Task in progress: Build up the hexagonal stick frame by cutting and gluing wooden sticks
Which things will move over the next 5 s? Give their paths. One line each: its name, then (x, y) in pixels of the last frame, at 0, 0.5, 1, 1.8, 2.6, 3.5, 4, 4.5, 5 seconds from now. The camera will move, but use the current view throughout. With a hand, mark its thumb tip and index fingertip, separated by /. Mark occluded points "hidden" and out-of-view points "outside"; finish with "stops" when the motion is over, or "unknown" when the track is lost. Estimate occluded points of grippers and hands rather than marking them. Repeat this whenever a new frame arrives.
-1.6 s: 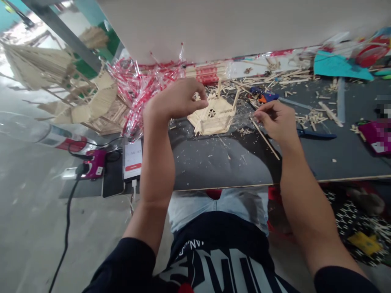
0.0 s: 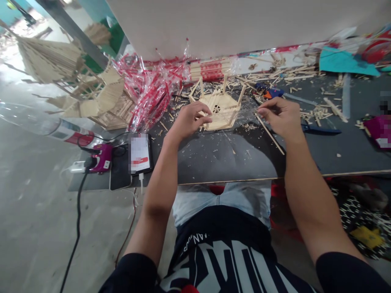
clear plastic ruler: (230, 112) (229, 112) (228, 111) (228, 112) (229, 112) (220, 149) (221, 148) (223, 151) (211, 145)
long wooden stick: (269, 134) (269, 134) (269, 134) (269, 134) (269, 134) (269, 138) (310, 118) (236, 133) (219, 132)
left hand: (210, 120)/(210, 118) (210, 119)/(212, 118) (211, 117)/(211, 117) (211, 118)/(211, 117) (210, 117)/(210, 116) (201, 121)/(201, 127) (208, 126)/(200, 125) (208, 128)/(207, 126) (207, 129)/(208, 126)
right hand: (253, 109)/(258, 112) (254, 109)/(257, 110) (254, 108)/(256, 109) (253, 108)/(256, 110) (254, 109)/(258, 112) (269, 148)/(282, 151) (325, 109)/(330, 112) (212, 124)/(217, 128) (210, 129)/(206, 131)

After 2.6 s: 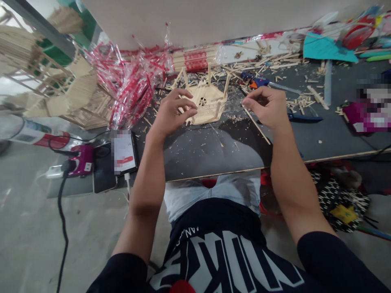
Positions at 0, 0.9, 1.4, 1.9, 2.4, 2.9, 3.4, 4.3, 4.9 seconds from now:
clear plastic ruler: (214, 105) (204, 147) (205, 146) (206, 149) (192, 142) (195, 143) stops
long wooden stick: (257, 125) (255, 128) (289, 105) (220, 122) (205, 123) (207, 127) (209, 128) (207, 129) (206, 132)
left hand: (195, 110)/(195, 110) (184, 115)/(185, 121) (191, 121)/(185, 120) (191, 122)/(192, 120) (189, 123)/(192, 120) (196, 126)/(197, 128) (196, 123)/(196, 127) (196, 124)/(195, 129) (189, 119)/(189, 125)
right hand: (239, 100)/(243, 104) (257, 139)/(268, 142) (305, 97)/(310, 99) (194, 118)/(201, 122) (194, 123)/(190, 126) (199, 128)/(195, 129) (200, 128)/(194, 128) (201, 130)/(196, 130) (205, 136)/(202, 133)

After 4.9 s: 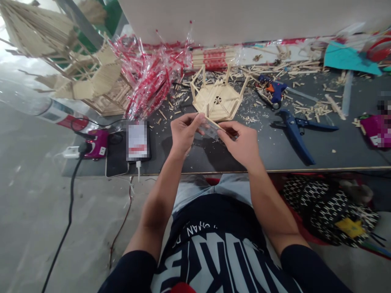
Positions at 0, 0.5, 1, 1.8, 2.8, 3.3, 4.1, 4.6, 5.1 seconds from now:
clear plastic ruler: (213, 134) (214, 130) (211, 129) (212, 129) (223, 139) stops
long wooden stick: (220, 128) (222, 128) (219, 126) (218, 124) (224, 128) (223, 128) (222, 125) (228, 120) (226, 121)
left hand: (206, 113)/(204, 119) (205, 112)/(203, 117) (203, 111)/(202, 116) (204, 111)/(201, 117) (198, 130)/(196, 117) (213, 130)/(215, 131) (210, 129)/(217, 129) (212, 126)/(218, 126) (211, 124)/(216, 125)
right hand: (219, 132)/(215, 129) (222, 131)/(217, 127) (221, 128)/(216, 127) (220, 127)/(215, 127) (229, 129)/(224, 130) (224, 131)/(218, 131) (223, 128)/(217, 129) (224, 124)/(218, 126) (223, 123)/(218, 124)

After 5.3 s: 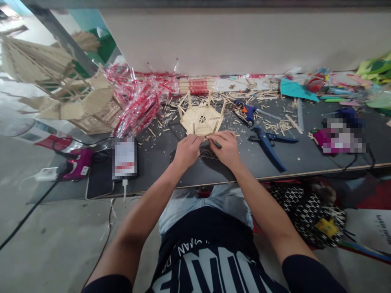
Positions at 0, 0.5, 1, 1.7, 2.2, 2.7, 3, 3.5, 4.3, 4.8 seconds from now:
long wooden stick: (211, 137) (214, 135) (216, 135) (223, 133) (221, 127) stops
blue cutting pliers: (267, 142) (267, 142) (267, 142) (271, 143) (267, 145) (218, 145) (214, 142) (211, 143) stops
right hand: (209, 138)/(205, 139) (211, 137)/(207, 139) (210, 138)/(206, 139) (263, 152)/(276, 133) (262, 152)/(270, 155) (219, 150)/(226, 163) (216, 147)/(221, 161) (213, 150)/(215, 161) stops

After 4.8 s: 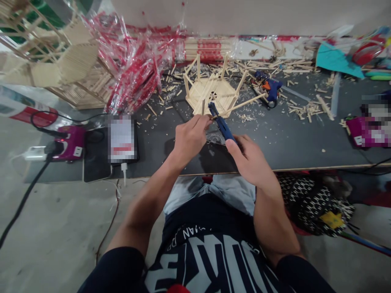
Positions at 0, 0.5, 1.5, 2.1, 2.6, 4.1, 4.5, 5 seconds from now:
long wooden stick: (236, 107) (256, 100) stops
short wooden stick piece: hidden (209, 118) (203, 108) (219, 95) (228, 91) stops
blue cutting pliers: (224, 127) (223, 127) (267, 128) (296, 127) (302, 128) stops
blue hot glue gun: (270, 86) (270, 86) (270, 86) (270, 86) (270, 86) (270, 86) (268, 83) (274, 77)
left hand: (207, 120)/(211, 123) (204, 119)/(209, 121) (199, 111)/(203, 110) (215, 96)/(213, 101) (221, 99)/(220, 105) (223, 102)/(214, 110) (221, 102)/(213, 110) (223, 99)/(214, 106)
right hand: (227, 139)/(223, 147) (225, 137)/(226, 150) (265, 138)/(259, 144) (288, 134)/(309, 128) (242, 66)/(230, 78) (235, 89)/(234, 88) (265, 88)/(271, 87) (269, 85)/(270, 87)

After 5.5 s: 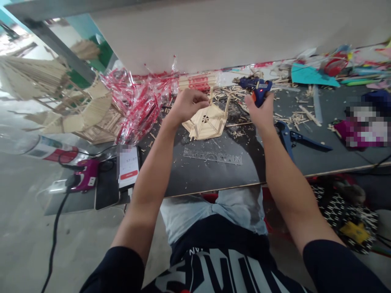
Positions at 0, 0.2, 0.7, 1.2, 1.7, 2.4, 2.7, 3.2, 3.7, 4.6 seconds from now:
short wooden stick piece: (213, 103) (214, 103) (213, 104) (212, 104) (213, 103) (202, 89) stops
blue hot glue gun: (257, 87) (248, 93) (241, 96) (241, 97) (241, 97) (240, 96) stops
left hand: (208, 105)/(208, 105) (208, 108)/(208, 108) (208, 111)/(207, 112) (207, 112)/(207, 114) (207, 111)/(207, 112) (204, 86)/(201, 91) (204, 88)/(202, 94) (206, 87)/(201, 95) (205, 89)/(202, 95) (203, 90)/(202, 97)
right hand: (243, 97)/(248, 94) (236, 101)/(243, 102) (232, 106)/(238, 106) (235, 108)/(242, 108) (235, 109)/(240, 107) (230, 107)/(237, 106) (229, 106)/(235, 107) (229, 107)/(235, 109) stops

